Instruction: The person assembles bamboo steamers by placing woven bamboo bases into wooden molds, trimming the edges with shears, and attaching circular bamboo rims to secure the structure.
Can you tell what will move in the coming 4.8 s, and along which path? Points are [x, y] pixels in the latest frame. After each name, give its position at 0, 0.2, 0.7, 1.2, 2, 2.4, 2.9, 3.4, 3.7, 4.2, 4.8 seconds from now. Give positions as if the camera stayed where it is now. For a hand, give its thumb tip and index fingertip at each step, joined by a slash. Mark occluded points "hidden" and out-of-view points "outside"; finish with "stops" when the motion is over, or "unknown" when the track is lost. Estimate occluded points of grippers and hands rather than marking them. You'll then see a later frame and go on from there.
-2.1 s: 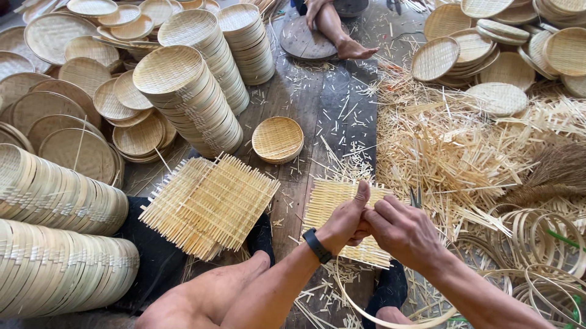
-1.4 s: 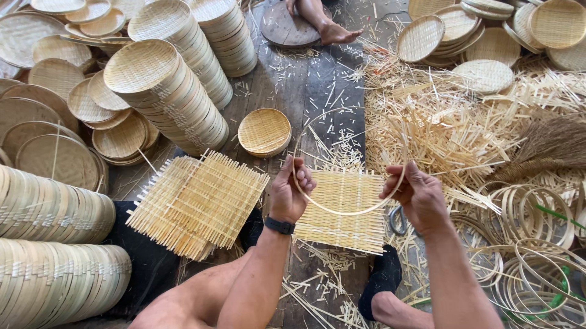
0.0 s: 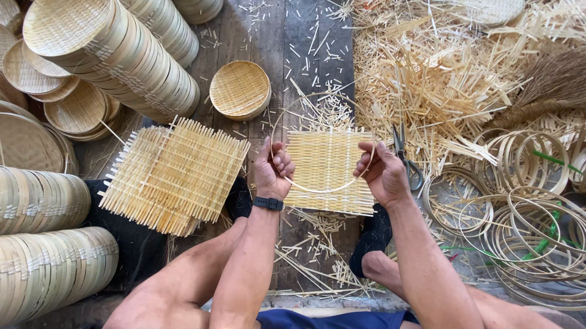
thin bamboo hoop: [322, 143] [323, 151] [329, 164] [327, 164] [327, 164] [326, 165] [326, 168] [333, 163] [331, 162] [331, 169] [330, 163]
woven bamboo mat: [330, 172] [330, 172] [330, 172] [330, 172] [330, 172] [330, 172] [330, 172] [333, 158] [331, 158] [331, 167] [330, 160]
left hand: [265, 138]/[278, 146] [270, 143]/[278, 144] [294, 163]/[292, 158] [294, 161]/[291, 157] [293, 162]/[290, 158] [292, 165]/[290, 161] [291, 168]/[289, 164] [332, 133]/[330, 124] [328, 132]/[327, 127] [331, 135]/[329, 131] [327, 132]/[325, 133]
right hand: [382, 143]/[364, 146] [367, 150]/[369, 144] [361, 164]/[364, 161] [362, 165]/[364, 162] [361, 164]/[364, 162] [359, 167]/[363, 164] [359, 168]/[361, 168] [317, 192]/[311, 161] [312, 198]/[312, 163] [325, 200]/[326, 199] [306, 200]/[318, 180]

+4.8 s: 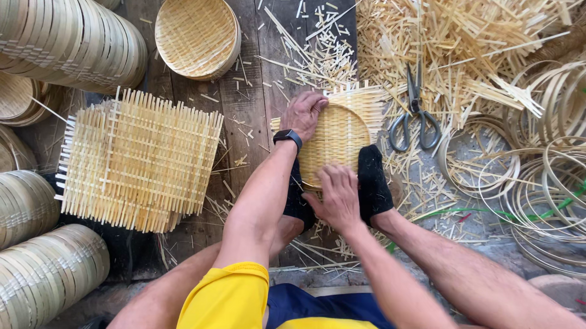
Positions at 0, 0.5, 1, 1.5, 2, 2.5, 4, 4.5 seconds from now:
thin bamboo hoop: [332, 145] [335, 143] [329, 148] [326, 152] [325, 155] [320, 151] stops
woven bamboo mat: [332, 141] [335, 138] [329, 148] [326, 152] [325, 155] [320, 151] stops
metal shears: [414, 111] [414, 111] [414, 111] [414, 111] [414, 111] [414, 111] [389, 154] [372, 137]
left hand: [327, 102]/[324, 99] [327, 99]/[325, 97] [325, 102]/[323, 103] [325, 103]/[316, 113] [314, 106]/[306, 125] [323, 123]/[312, 117] [333, 175]/[321, 120] [328, 168]/[311, 124]
right hand: [306, 197]/[319, 170] [310, 186]/[313, 151] [336, 104]/[343, 115] [353, 105]/[353, 130] [352, 109]/[349, 134] [380, 106]/[379, 115] [388, 165]/[406, 147] [389, 137]/[394, 134]

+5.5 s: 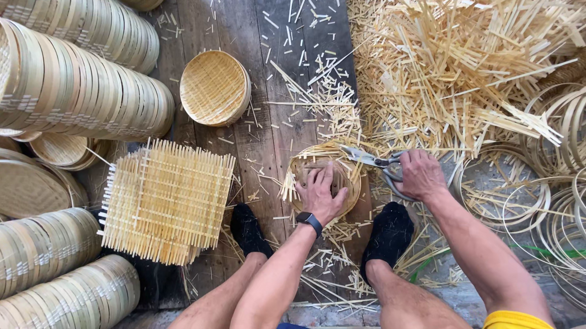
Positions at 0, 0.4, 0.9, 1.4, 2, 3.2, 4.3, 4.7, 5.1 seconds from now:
woven bamboo mat: [325, 182] [328, 184] [330, 185] [328, 185] [335, 183] [330, 188] [329, 191] stops
metal shears: [385, 164] [382, 165] [382, 164] [385, 167] [382, 161] [377, 165] [379, 168] [373, 167] [367, 164]
round wooden mold: [326, 184] [329, 185] [332, 185] [330, 185] [337, 184] [330, 188] [330, 191] stops
left hand: [347, 193]/[330, 161] [340, 202]/[347, 175] [336, 208]/[353, 188] [346, 199]/[325, 168] [339, 203]/[328, 159] [341, 206]/[349, 175] [338, 211]/[352, 194] [339, 215]/[350, 204] [343, 217]/[347, 213]
right hand: [391, 173]/[410, 162] [404, 163]/[409, 162] [396, 168]/[405, 162] [408, 173]/[410, 162] [393, 167]/[408, 161] [400, 163]/[406, 163] [400, 168]/[408, 165] [399, 164]/[403, 162] [385, 168]/[394, 160]

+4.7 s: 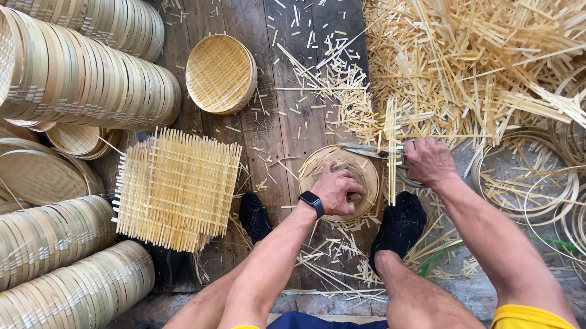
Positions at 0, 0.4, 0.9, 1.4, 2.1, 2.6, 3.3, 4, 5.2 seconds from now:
metal shears: [386, 155] [380, 152] [442, 152] [456, 148] [430, 152] stops
left hand: [349, 205]/[361, 194] [353, 208]/[357, 203] [362, 170]/[356, 161] [356, 173]/[348, 155] [363, 149]/[356, 145] [310, 148]/[308, 149] [304, 178]/[300, 180] [313, 191]/[317, 192] [314, 168]/[317, 153]
right hand: [415, 152]/[419, 151] [399, 157]/[409, 148] [427, 161]/[440, 168] [444, 158]/[456, 168] [379, 176]/[383, 175] [377, 186]/[385, 178] [378, 185]/[387, 184] [377, 187]/[373, 186] [337, 203]/[352, 145]

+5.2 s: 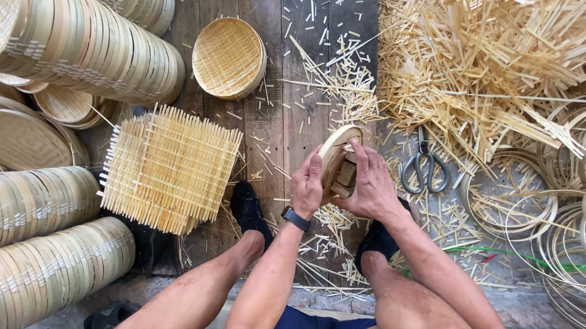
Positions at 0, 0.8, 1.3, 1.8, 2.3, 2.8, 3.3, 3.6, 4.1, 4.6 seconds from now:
thin bamboo hoop: [337, 164] [320, 155] [275, 151] [310, 163] [333, 166] [333, 127] [230, 44] [232, 45] [230, 51] [230, 51]
woven bamboo mat: [337, 164] [320, 155] [275, 151] [310, 163] [333, 166] [333, 127] [230, 44] [232, 45] [230, 51] [230, 51]
round wooden mold: [344, 170] [381, 165] [353, 167] [362, 175] [343, 169] stops
woven bamboo mat: [190, 164] [190, 164] [190, 164] [190, 164] [190, 164] [190, 164] [190, 164] [190, 164] [190, 164] [208, 144]
left hand: [317, 157]/[320, 144] [289, 141]/[289, 133] [225, 129]/[237, 129] [268, 132]/[277, 133] [323, 144]/[313, 133] [320, 173]/[328, 160] [246, 81]/[249, 75] [246, 83]/[251, 76] [252, 95]/[221, 67] [234, 155]/[229, 135]
right hand: [334, 196]/[357, 139] [381, 191]/[402, 154] [376, 177]/[374, 159] [368, 173]/[368, 177] [383, 199]/[387, 204] [383, 198]/[386, 201] [386, 196]/[388, 195] [385, 195]/[388, 192] [386, 194]/[389, 193] [389, 190]/[391, 193]

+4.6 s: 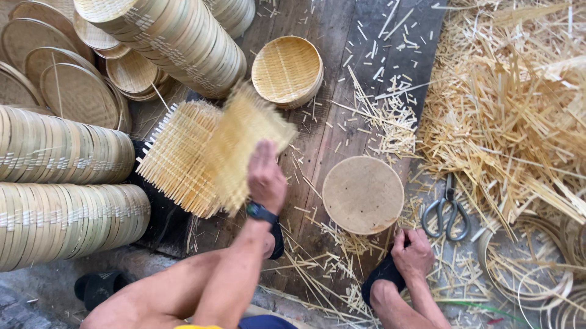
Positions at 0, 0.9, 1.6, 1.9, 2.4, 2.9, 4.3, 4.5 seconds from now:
woven bamboo mat: [245, 146] [365, 201] [364, 200] [363, 199] [364, 198] [360, 195] [369, 226] [369, 226]
thin bamboo hoop: hidden hidden hidden hidden hidden [578, 323] [403, 223] [396, 218]
left hand: [268, 162]/[270, 143] [323, 191]/[319, 185] [346, 230]/[365, 193] [344, 239]/[370, 206] [343, 239]/[368, 207] [347, 241]/[371, 210] [346, 163]/[348, 182] [331, 163]/[329, 183]
right hand: [401, 232]/[402, 235] [399, 218]/[409, 213] [396, 217]/[406, 215] [397, 216]/[407, 213] [395, 217]/[404, 213] [497, 272]/[511, 274] [502, 198]/[467, 208] [495, 196]/[479, 226]

